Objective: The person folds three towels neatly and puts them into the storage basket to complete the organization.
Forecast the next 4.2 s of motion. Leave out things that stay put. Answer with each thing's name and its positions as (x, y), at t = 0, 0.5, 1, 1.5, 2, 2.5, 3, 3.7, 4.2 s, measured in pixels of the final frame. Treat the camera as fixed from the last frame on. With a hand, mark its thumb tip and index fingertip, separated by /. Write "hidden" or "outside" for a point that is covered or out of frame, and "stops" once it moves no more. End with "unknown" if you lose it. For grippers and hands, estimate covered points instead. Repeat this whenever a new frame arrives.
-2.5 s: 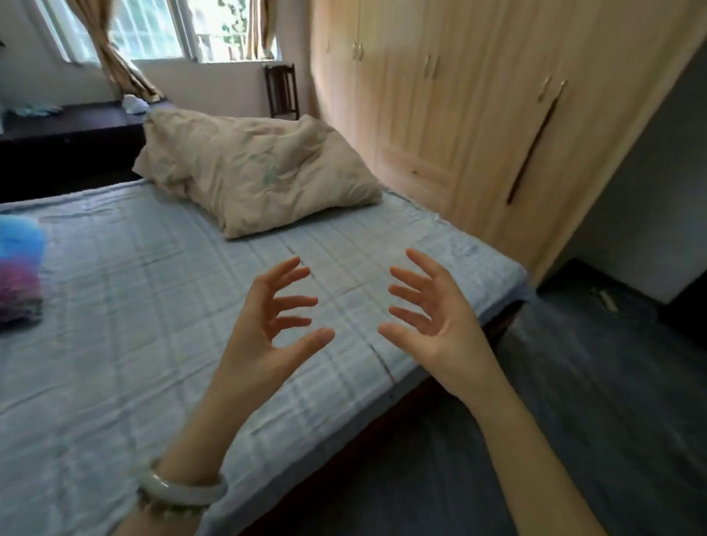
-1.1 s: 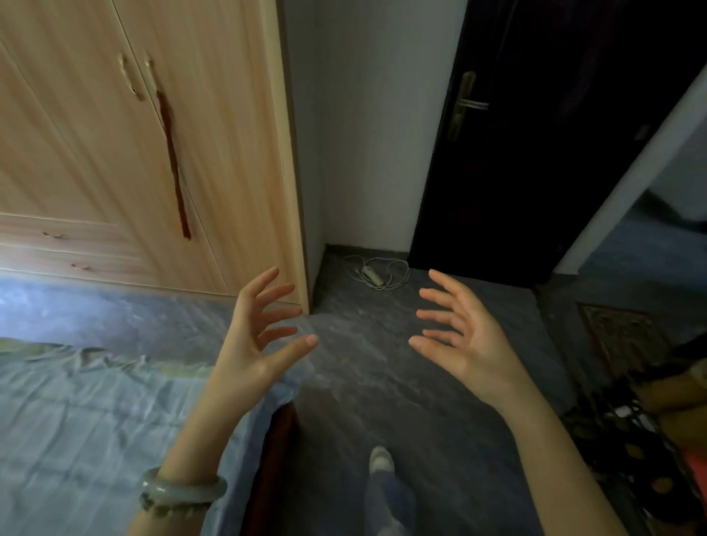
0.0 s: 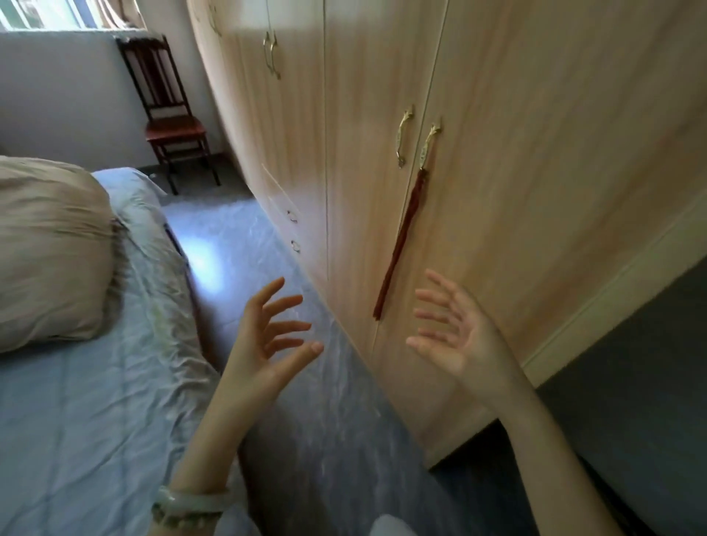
left hand: (331, 347)/(287, 277) (272, 181)/(239, 150) (212, 121)/(184, 102) (161, 70)/(139, 53) (136, 44)/(117, 32) (112, 34)/(89, 19) (68, 24)/(44, 14) outside outside
right hand: (402, 339)/(427, 269) (314, 176)/(318, 132) (247, 112)/(246, 84) (193, 68)/(193, 46) (163, 43)/(161, 23) (134, 34)/(128, 14) (82, 22)/(74, 5) outside outside

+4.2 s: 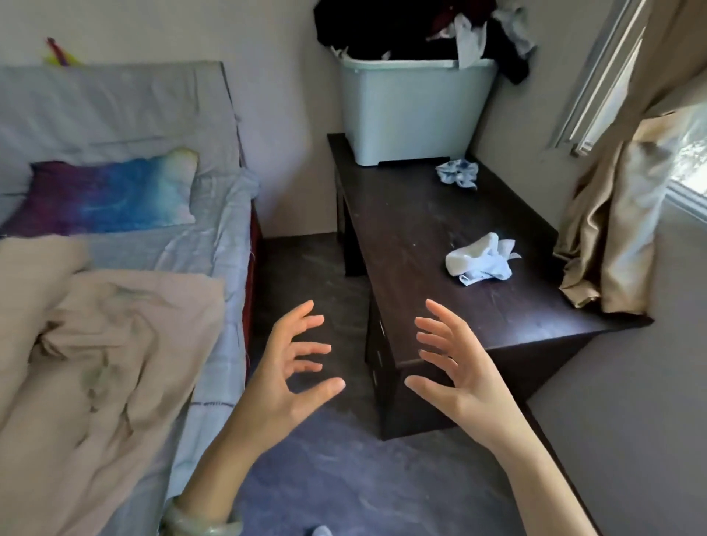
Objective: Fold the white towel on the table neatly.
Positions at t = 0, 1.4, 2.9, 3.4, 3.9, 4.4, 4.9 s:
white cartoon-print towel: (482, 259) (482, 259) (480, 219) (473, 195) (507, 146) (533, 137) (472, 187)
left hand: (344, 383)/(317, 303) (409, 166)/(431, 144) (471, 195)/(474, 199) (483, 135)/(486, 134) (513, 60)/(510, 60) (529, 51)/(533, 59) (451, 150)/(449, 150)
right hand: (404, 383)/(424, 303) (437, 197)/(464, 170) (471, 222)/(469, 213) (511, 204)/(507, 196) (579, 86)/(574, 85) (605, 79)/(591, 75) (491, 199)/(488, 196)

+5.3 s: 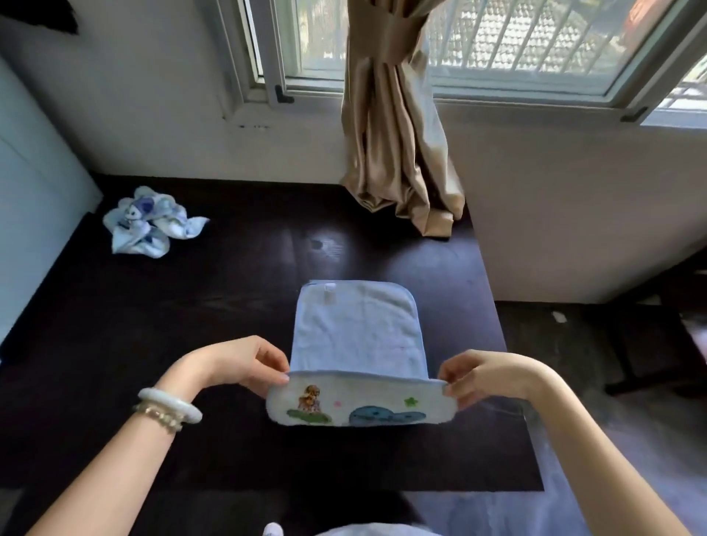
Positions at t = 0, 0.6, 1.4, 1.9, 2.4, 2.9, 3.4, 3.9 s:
white cartoon-print towel: (360, 359) (358, 330) (356, 332) (354, 388) (352, 366) (351, 365) (350, 367) (349, 377)
left hand: (289, 383)/(287, 388) (297, 283)/(283, 275) (290, 383)/(288, 381) (275, 399)/(277, 397) (294, 326)/(297, 325) (335, 376)/(330, 348) (306, 345)/(292, 315) (306, 352)/(293, 335)
right hand: (445, 397)/(441, 396) (412, 288)/(417, 278) (424, 375)/(419, 375) (425, 388)/(423, 387) (421, 349)/(418, 348) (356, 379)/(359, 356) (403, 364)/(410, 337) (394, 378)/(399, 369)

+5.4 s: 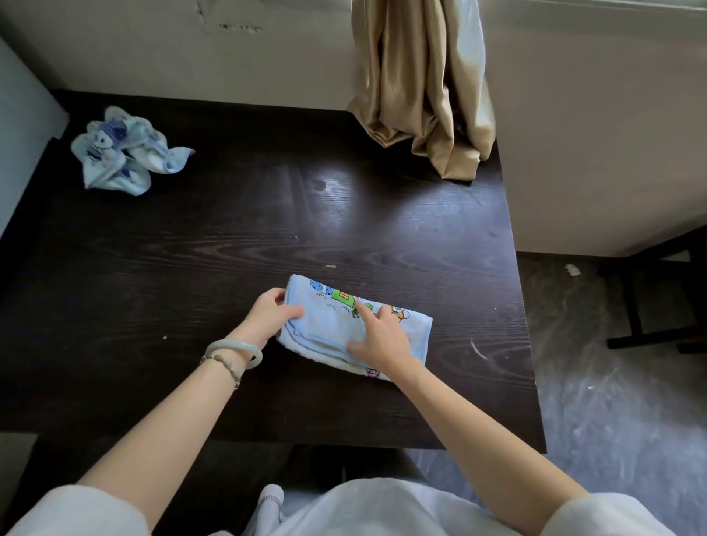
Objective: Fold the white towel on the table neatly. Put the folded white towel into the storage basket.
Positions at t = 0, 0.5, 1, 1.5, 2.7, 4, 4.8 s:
white cartoon-print towel: (348, 328) (329, 333) (349, 339) (363, 344) (368, 340) (384, 344) outside
left hand: (302, 311)/(297, 296) (296, 324)/(290, 296) (390, 352)/(379, 317) (355, 347)/(343, 306) (364, 357)/(359, 314) (377, 326)/(387, 322) outside
right hand: (349, 341)/(358, 298) (350, 348)/(351, 308) (384, 326)/(376, 333) (374, 333)/(393, 314) (382, 346)/(398, 319) (400, 348)/(388, 332) outside

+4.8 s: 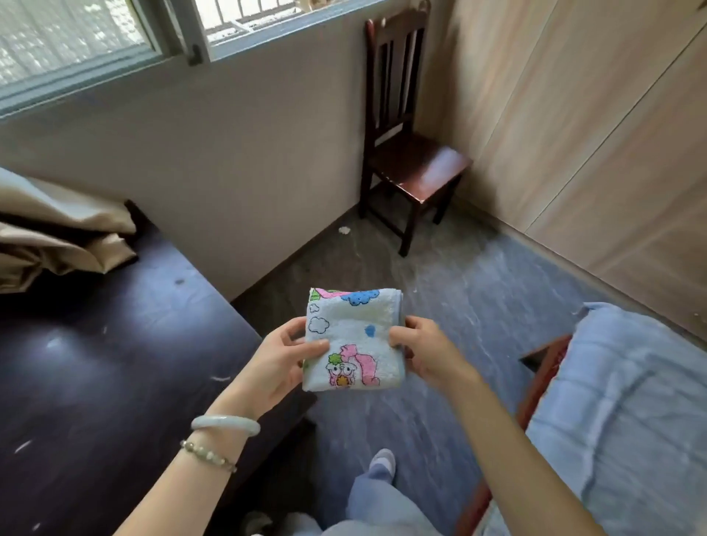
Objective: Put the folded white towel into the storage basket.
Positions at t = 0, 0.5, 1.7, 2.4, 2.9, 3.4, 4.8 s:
white cartoon-print towel: (353, 339) (552, 278) outside outside outside outside hidden
left hand: (329, 348)/(330, 325) (529, 273)/(529, 264) outside outside outside outside unknown
right hand: (388, 344)/(375, 333) (581, 295)/(577, 281) outside outside outside outside unknown

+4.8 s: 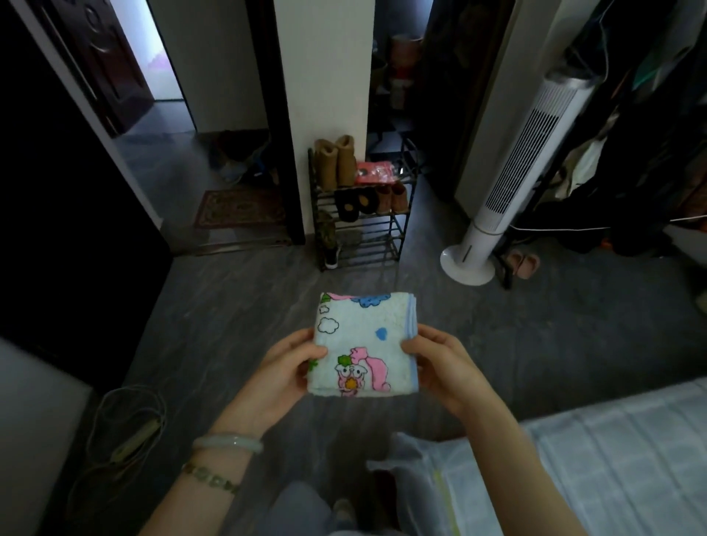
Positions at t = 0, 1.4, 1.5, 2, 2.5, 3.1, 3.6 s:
white cartoon-print towel: (363, 344) (591, 195) (614, 191) (703, 175) outside outside outside
left hand: (329, 352)/(338, 335) (575, 183)/(580, 192) (597, 179)/(603, 188) (683, 164)/(689, 173) outside outside outside
right hand: (399, 347)/(388, 331) (613, 203)/(615, 200) (636, 200)/(639, 197) outside outside outside outside

